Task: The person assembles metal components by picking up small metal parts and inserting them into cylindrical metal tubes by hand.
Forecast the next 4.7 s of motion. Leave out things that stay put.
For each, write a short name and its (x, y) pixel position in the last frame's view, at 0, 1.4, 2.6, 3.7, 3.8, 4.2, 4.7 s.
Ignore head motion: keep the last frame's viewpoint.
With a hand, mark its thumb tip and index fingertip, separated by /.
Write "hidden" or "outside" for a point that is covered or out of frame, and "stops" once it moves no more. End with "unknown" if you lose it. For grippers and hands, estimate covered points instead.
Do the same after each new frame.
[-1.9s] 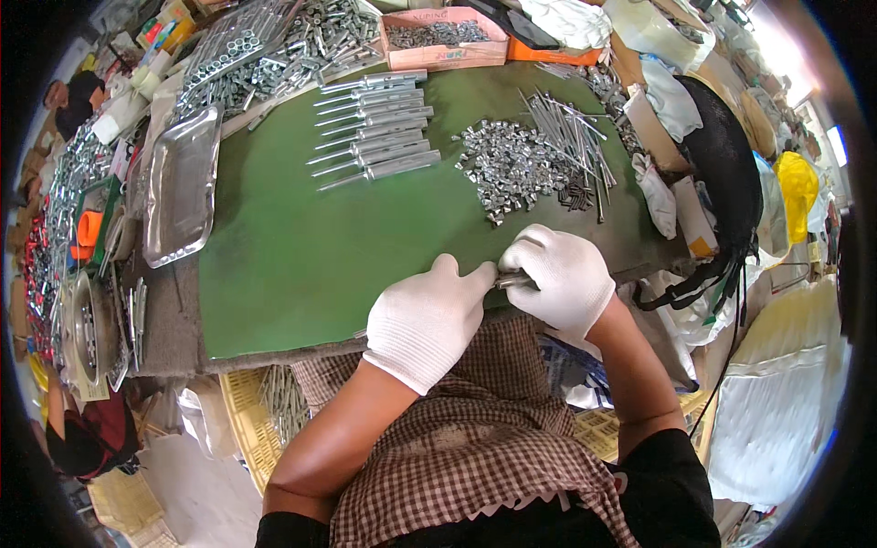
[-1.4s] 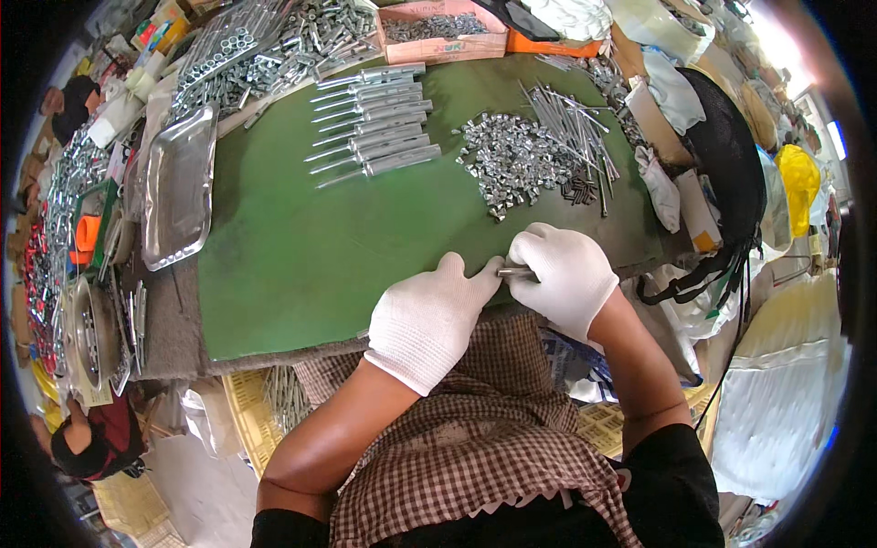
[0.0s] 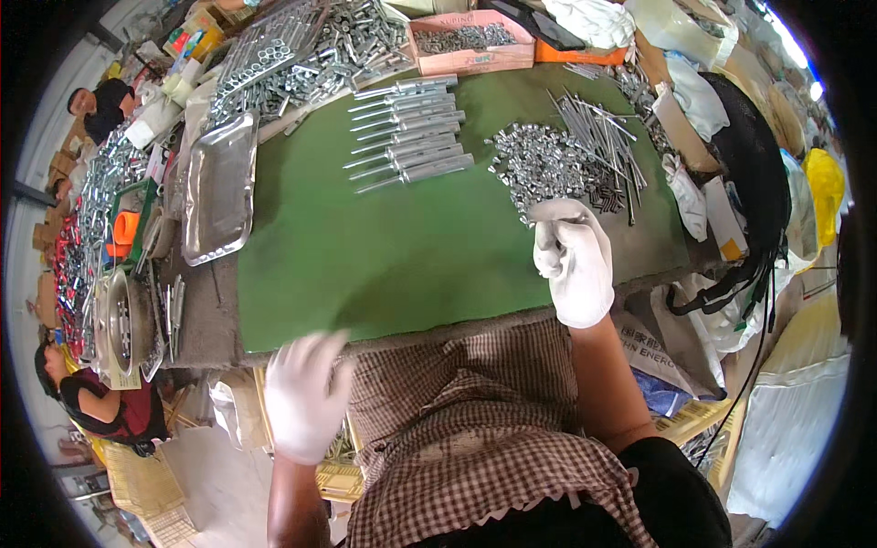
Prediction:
metal tube with rod: (423, 171) (495, 285) (500, 289) stops
small metal hand tool: (559, 241) (565, 272) (558, 181) (581, 218) (573, 211) (578, 224) (566, 208)
left hand: (345, 362)/(341, 335) (477, 293)/(504, 273) (505, 297)/(517, 279) stops
right hand: (563, 223)/(537, 211) (536, 277)/(540, 268) (557, 185)/(562, 178) (567, 218)/(566, 206) (564, 214)/(565, 206) (565, 223)/(570, 218) (549, 212)/(559, 206)

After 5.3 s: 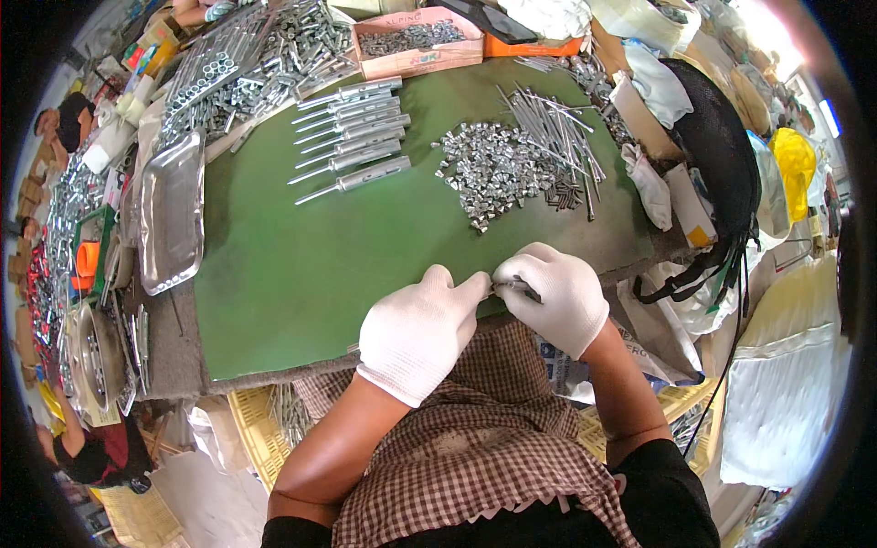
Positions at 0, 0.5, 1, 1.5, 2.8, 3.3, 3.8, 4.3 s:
metal tube with rod: (362, 177) (362, 177) (362, 177) (362, 177) (448, 294) (453, 288) (459, 294) (459, 293)
small metal hand tool: (525, 289) (539, 250) (552, 262) (536, 249) (526, 272) (530, 264) (543, 188) (536, 181)
left hand: (464, 308)/(476, 284) (468, 306)/(486, 280) (473, 305)/(468, 298) (299, 420)/(279, 398) (446, 307)/(457, 275) (445, 300)/(464, 283) (463, 301)/(475, 283) (466, 300)/(476, 285)
right hand: (507, 291)/(507, 280) (515, 261)/(510, 260) (570, 241)/(524, 294) (558, 215)/(522, 250) (497, 277)/(498, 281) (507, 272)/(503, 262) (525, 197)/(538, 182) (525, 189)/(534, 180)

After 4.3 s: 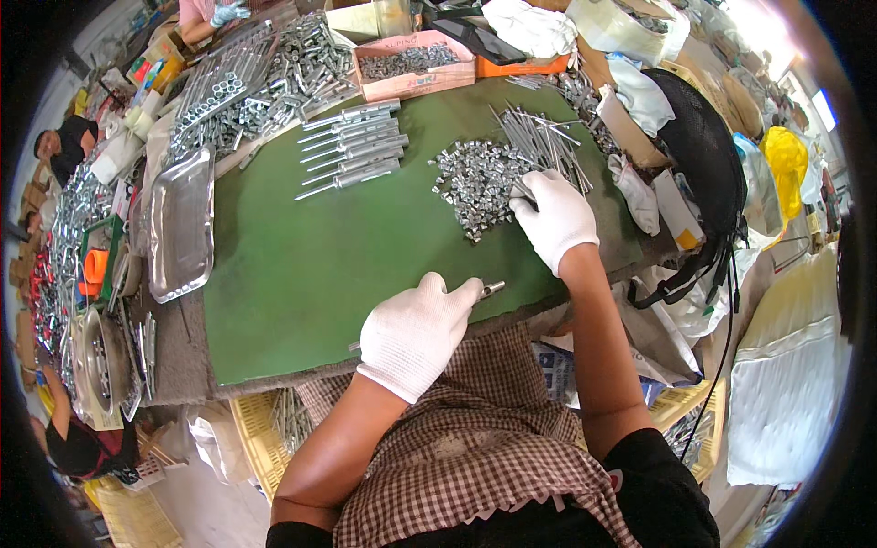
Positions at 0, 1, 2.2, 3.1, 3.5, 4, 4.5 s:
metal tube with rod: (455, 301) (458, 316) (456, 306) (412, 328) hidden hidden hidden
metal tube with rod: (355, 175) (355, 175) (355, 175) (355, 175) (355, 175) (356, 187) (378, 277)
small metal hand tool: (525, 195) (527, 230) (512, 287) (544, 243) (507, 264) (573, 135) (560, 173)
left hand: (461, 307)/(470, 293) (471, 321)/(476, 298) (465, 313)/(473, 285) (443, 325)/(426, 318) (336, 344)/(334, 323) (372, 194)/(367, 179) (391, 280)/(389, 262)
right hand: (515, 202)/(523, 194) (523, 235)/(519, 227) (499, 293)/(500, 277) (565, 215)/(536, 259) (504, 239)/(482, 246) (562, 136)/(570, 134) (555, 135)/(561, 132)

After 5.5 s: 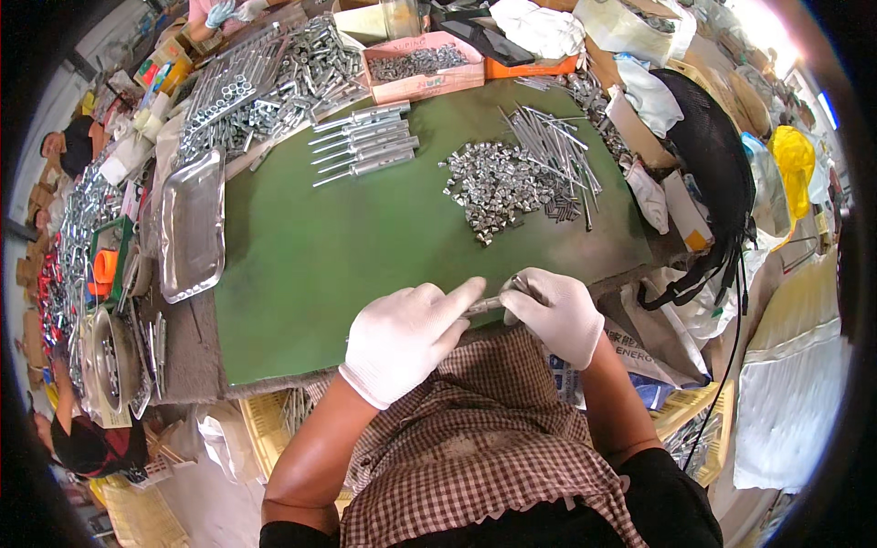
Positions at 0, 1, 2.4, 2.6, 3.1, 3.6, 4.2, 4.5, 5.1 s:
metal tube with rod: (463, 312) (467, 305) (466, 302) (467, 303) (462, 304) (459, 307) (343, 406) hidden hidden
small metal hand tool: (528, 289) (536, 283) (547, 249) (527, 298) (534, 269) (549, 263) (555, 244) (520, 263) (518, 258)
left hand: (456, 321)/(466, 296) (474, 313)/(480, 292) (475, 308)/(481, 292) (474, 311)/(480, 293) (475, 311)/(487, 283) (480, 312)/(477, 301) (370, 390)/(356, 371) (340, 382)/(333, 359) (387, 120)/(372, 133)
right hand: (505, 294)/(503, 293) (519, 293)/(518, 280) (534, 250)/(535, 245) (511, 299)/(510, 291) (504, 289)/(507, 271) (557, 236)/(530, 296) (569, 208)/(541, 238) (516, 235)/(499, 236) (506, 259)/(480, 239)

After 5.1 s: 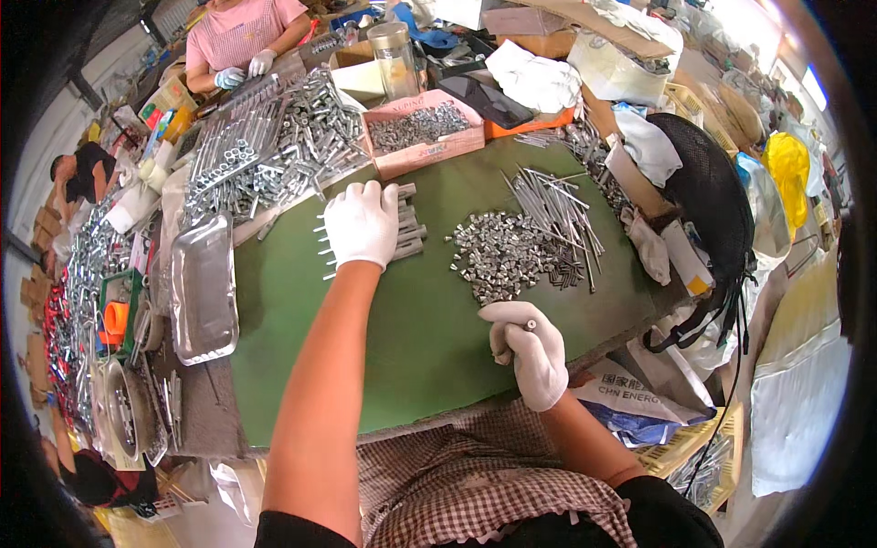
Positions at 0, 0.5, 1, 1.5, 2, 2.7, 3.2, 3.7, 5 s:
metal tube with rod: (384, 258) (400, 339) (399, 336) (396, 337) (396, 337) (396, 337) (396, 337) (396, 337) (456, 382)
metal tube with rod: (386, 241) (400, 320) stops
bunch of metal tubes with rods: (375, 212) (388, 284) stops
small metal hand tool: (523, 329) (516, 241) (507, 180) (543, 275) (511, 159) (533, 185) (502, 165) (549, 267) (520, 358)
left hand: (389, 187)/(375, 200) (404, 263)/(384, 247) (417, 258)/(382, 222) unknown
right hand: (512, 331)/(487, 312) (507, 302)/(483, 296) (511, 186)/(512, 184) (533, 280)/(536, 270) (510, 167)/(516, 163) (521, 200)/(526, 192) (503, 176)/(512, 172) (539, 274)/(546, 265) (505, 363)/(487, 361)

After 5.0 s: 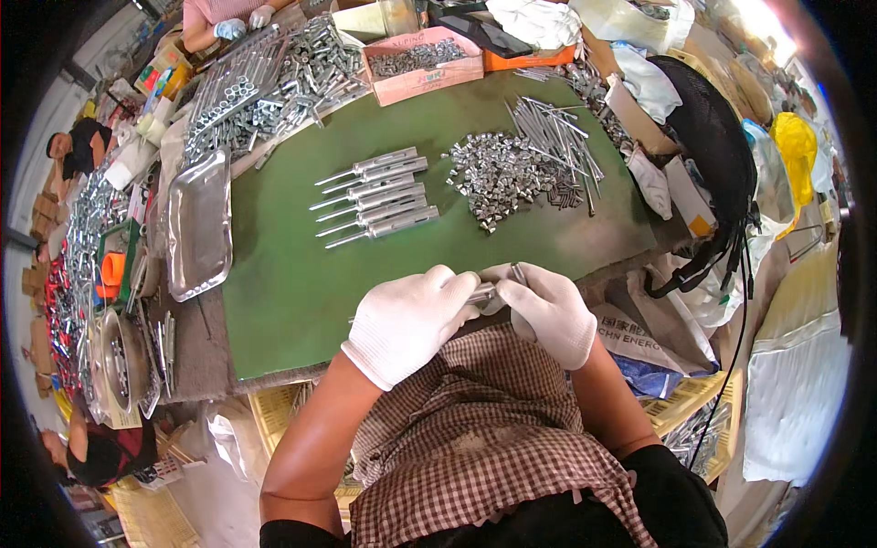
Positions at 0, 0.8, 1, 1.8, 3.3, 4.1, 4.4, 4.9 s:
metal tube with rod: (452, 300) (471, 297) (471, 299) (473, 297) (472, 298) (399, 324) hidden hidden
small metal hand tool: (519, 277) (538, 204) (537, 249) (537, 196) (551, 247) (567, 234) (542, 245) (569, 297)
left hand: (467, 314)/(466, 287) (477, 304)/(484, 286) (476, 305)/(481, 286) (481, 301)/(484, 283) (481, 304)/(495, 276) (426, 321)/(412, 312) (304, 413)/(289, 390) (418, 240)/(409, 228)
right hand: (504, 280)/(485, 281) (532, 213)/(541, 203) (526, 249)/(533, 240) (520, 204)/(538, 201) (542, 234)/(523, 245) (588, 208)/(555, 244) (553, 216)/(529, 232) (573, 262)/(539, 263)

